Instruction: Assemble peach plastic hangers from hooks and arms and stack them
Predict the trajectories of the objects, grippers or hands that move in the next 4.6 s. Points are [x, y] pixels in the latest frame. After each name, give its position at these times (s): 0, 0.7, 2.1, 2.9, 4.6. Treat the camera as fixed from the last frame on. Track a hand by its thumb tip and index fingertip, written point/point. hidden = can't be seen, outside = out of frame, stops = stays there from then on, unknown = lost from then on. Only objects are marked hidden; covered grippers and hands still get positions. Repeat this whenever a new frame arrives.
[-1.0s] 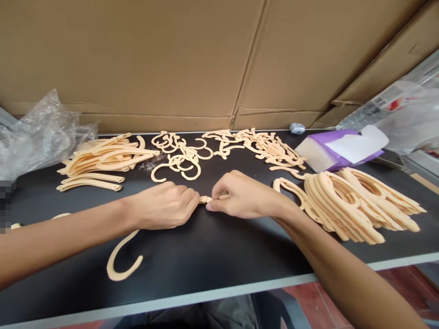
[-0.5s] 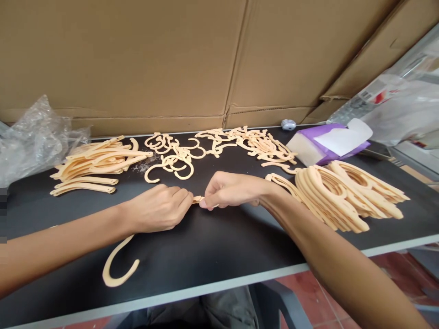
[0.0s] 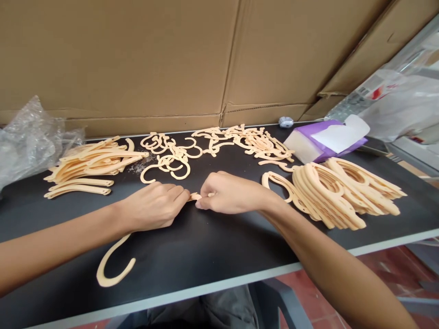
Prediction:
peach folding plastic hanger: [129, 235] [121, 226] [126, 226] [124, 224] [122, 128]
left hand: [178, 196]/[178, 204] [183, 191]/[177, 204] [185, 200]/[181, 199] [186, 200]/[177, 205] unknown
right hand: [201, 205]/[218, 206] [199, 186]/[201, 195] [199, 189]/[200, 196] [197, 189]/[200, 199] [201, 150]/[197, 152]

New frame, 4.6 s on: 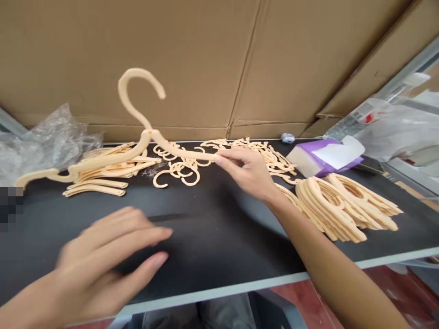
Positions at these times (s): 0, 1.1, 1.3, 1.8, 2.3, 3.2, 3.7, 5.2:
peach folding plastic hanger: [150, 135] [130, 157] [154, 162] [194, 136] [185, 151] [176, 176] [179, 222] [184, 225]
right hand: [217, 159]/[212, 160] [211, 163]/[208, 169] [203, 173]/[198, 167] [209, 167]/[206, 166] [210, 169]/[206, 170] [205, 190]/[199, 192] [209, 212]/[199, 214] [202, 222]/[197, 213]

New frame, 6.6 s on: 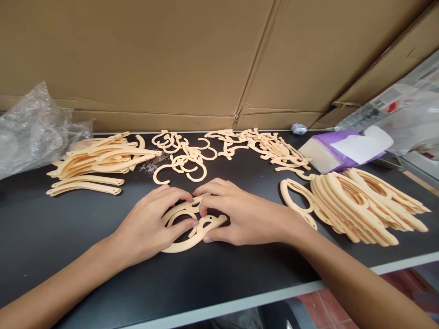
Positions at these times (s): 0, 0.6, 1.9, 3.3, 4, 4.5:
peach folding plastic hanger: [191, 227] [190, 226] [307, 201] [294, 209] stops
peach plastic hanger hook: hidden hidden hidden [207, 177] [216, 185] [220, 193]
peach plastic hanger arm: [85, 186] [85, 186] [85, 186] [85, 193] [92, 185] [106, 208]
left hand: [194, 217]/[192, 204] [195, 217]/[193, 206] [194, 207]/[194, 201] [100, 180]/[115, 180] [116, 181]/[124, 185] [146, 195]/[144, 194]
right hand: [208, 235]/[206, 224] [206, 234]/[197, 227] [308, 214]/[318, 212] [215, 189]/[207, 186] [225, 174]/[220, 179] [220, 176]/[215, 179]

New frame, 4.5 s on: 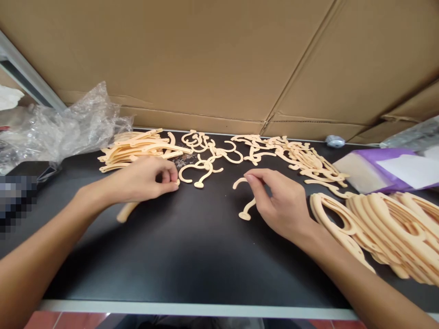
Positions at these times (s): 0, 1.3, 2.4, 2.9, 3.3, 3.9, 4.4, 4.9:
peach plastic hanger hook: [248, 196] [226, 196] [244, 183] [236, 188] [234, 187] [228, 191] [243, 175] [252, 168]
peach plastic hanger arm: [145, 192] [196, 195] [197, 201] [200, 203] [198, 201] [200, 202] [203, 197] [200, 185]
left hand: [176, 186]/[172, 185] [211, 213]/[217, 218] [213, 215]/[213, 219] [211, 215]/[214, 220] [213, 215]/[214, 220] [216, 215]/[215, 220] [211, 207]/[217, 200] [208, 211]/[223, 204]
right hand: [250, 178]/[245, 181] [244, 213]/[234, 190] [238, 195]/[245, 198] [228, 202]/[236, 204] [225, 201]/[235, 205] [229, 201]/[231, 208] [233, 190]/[239, 192] [240, 179]/[247, 184]

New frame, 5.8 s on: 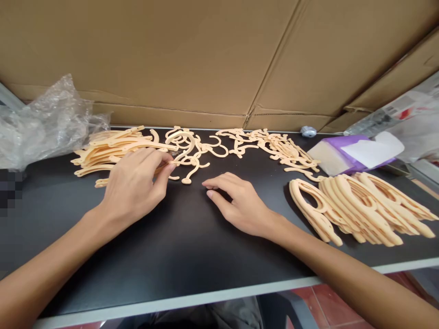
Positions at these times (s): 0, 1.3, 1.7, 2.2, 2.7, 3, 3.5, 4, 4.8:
peach plastic hanger hook: hidden [209, 173] [232, 216] [227, 208] [214, 182] [207, 182] [202, 175] [197, 164] [197, 165]
peach plastic hanger arm: [130, 174] [162, 200] [175, 219] [172, 216] [166, 204] [164, 201] [163, 201] [171, 196] [171, 197]
peach plastic hanger arm: hidden hidden hidden [147, 149] [209, 152] [222, 162] [219, 167] [230, 163] [228, 186]
left hand: [171, 165]/[169, 165] [194, 195]/[195, 196] [205, 219]/[208, 219] [204, 219]/[204, 220] [196, 198]/[200, 198] [191, 191]/[197, 187] [192, 191]/[199, 192] [189, 187]/[192, 188] [190, 190]/[192, 188]
right hand: [210, 192]/[201, 188] [216, 180]/[214, 183] [187, 168]/[182, 170] [164, 157]/[164, 159] [232, 156]/[222, 154] [241, 159]/[233, 160] [227, 164]/[220, 158] [218, 172]/[216, 171] [219, 198]/[213, 195]

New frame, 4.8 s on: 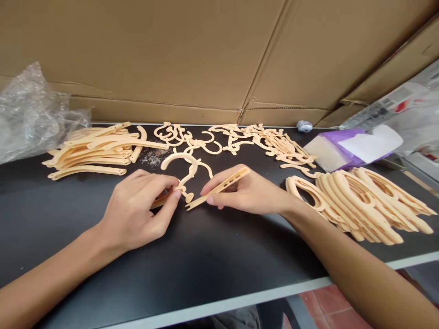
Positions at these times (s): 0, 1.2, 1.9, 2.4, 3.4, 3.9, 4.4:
peach plastic hanger hook: [185, 164] [179, 228] [187, 222] [185, 217] [142, 122] [127, 106] [186, 168]
peach plastic hanger arm: [156, 201] [153, 207] [146, 209] [144, 211] [137, 175] [127, 162] [158, 208]
peach plastic hanger arm: [219, 187] [236, 186] [233, 198] [228, 193] [202, 174] [193, 158] [219, 209]
left hand: [178, 192]/[180, 191] [184, 207]/[190, 211] [184, 204]/[183, 207] [184, 203]/[185, 208] [158, 176]/[156, 170] [148, 161]/[148, 157] [182, 196]/[183, 202]
right hand: [210, 200]/[204, 197] [212, 190]/[204, 194] [211, 193]/[201, 200] [211, 191]/[202, 198] [229, 141]/[220, 157] [228, 149]/[225, 168] [219, 165]/[219, 176]

